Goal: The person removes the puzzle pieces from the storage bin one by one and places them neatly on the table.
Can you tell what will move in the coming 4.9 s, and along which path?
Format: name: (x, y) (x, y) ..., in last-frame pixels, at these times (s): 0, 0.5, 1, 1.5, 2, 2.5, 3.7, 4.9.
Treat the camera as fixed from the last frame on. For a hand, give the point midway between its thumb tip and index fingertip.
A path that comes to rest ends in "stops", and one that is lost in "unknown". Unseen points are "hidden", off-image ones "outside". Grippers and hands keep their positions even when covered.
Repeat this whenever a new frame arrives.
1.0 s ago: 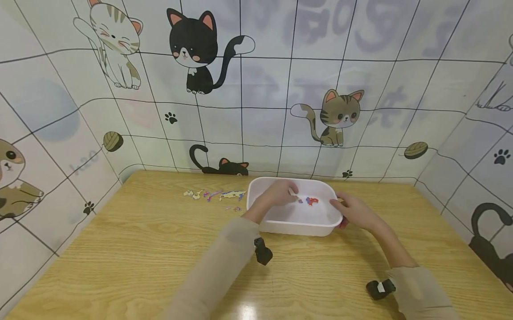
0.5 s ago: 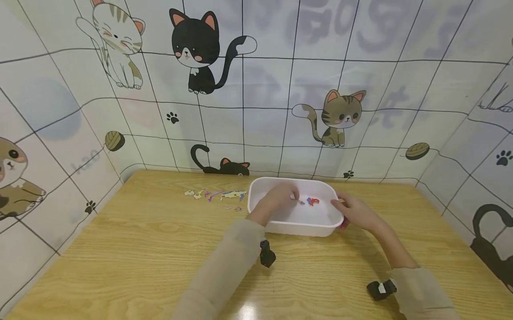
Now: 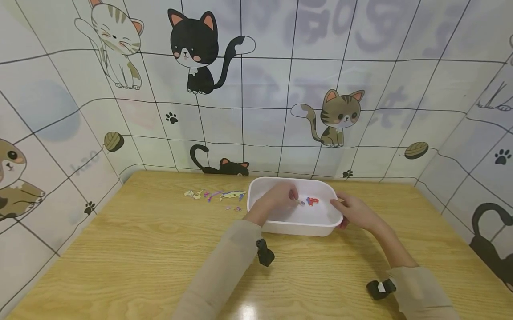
small blue-purple puzzle piece: (302, 203) (302, 197) (295, 190) (283, 189) (262, 188) (239, 194) (220, 208) (220, 209)
left hand: (299, 201) (299, 196) (292, 193) (280, 191) (258, 190) (236, 195) (216, 209) (232, 191)

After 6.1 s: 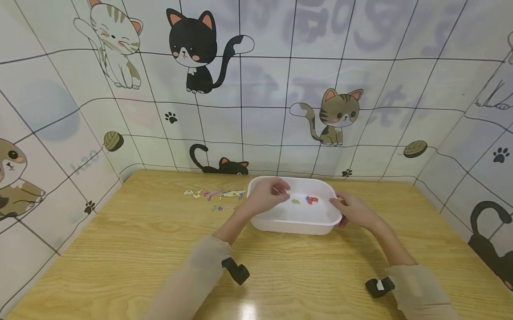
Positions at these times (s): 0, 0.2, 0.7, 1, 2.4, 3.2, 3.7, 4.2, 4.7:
small green puzzle piece: (295, 201) (295, 201) (295, 201) (295, 201) (299, 200) (286, 190) (267, 186) (239, 186) (218, 194)
left hand: (292, 194) (297, 194) (300, 197) (297, 200) (301, 200) (287, 191) (267, 186) (239, 188) (217, 196)

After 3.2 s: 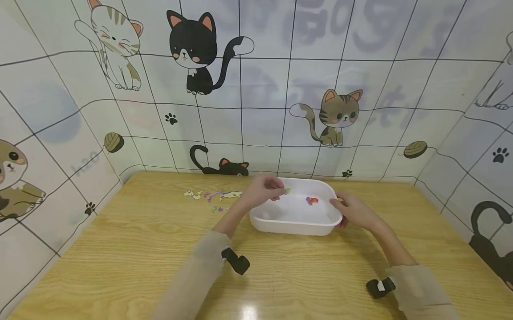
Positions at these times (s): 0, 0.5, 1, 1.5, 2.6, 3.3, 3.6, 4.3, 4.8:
small green puzzle piece: (286, 190) (267, 186) (239, 187) (218, 195) (206, 209) hidden hidden (205, 209) (205, 209)
left hand: (287, 191) (267, 187) (239, 189) (217, 197) (206, 207) (228, 191) (247, 189) (284, 192) (303, 193)

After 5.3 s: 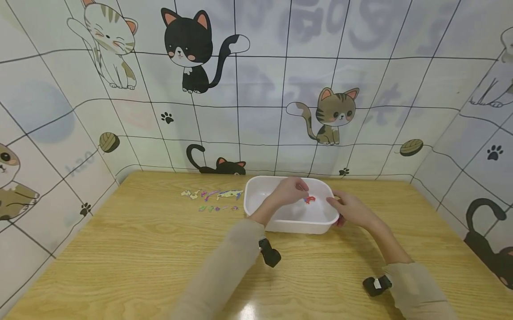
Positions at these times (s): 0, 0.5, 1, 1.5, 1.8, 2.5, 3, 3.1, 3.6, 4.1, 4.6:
red and purple puzzle piece: (309, 199) (309, 199) (310, 206) (308, 209) (308, 208) (313, 203) (308, 199) (306, 197) (294, 190) (272, 186) (238, 188)
left hand: (311, 193) (311, 196) (312, 206) (311, 206) (311, 210) (314, 205) (312, 199) (310, 197) (299, 192) (275, 188) (240, 189)

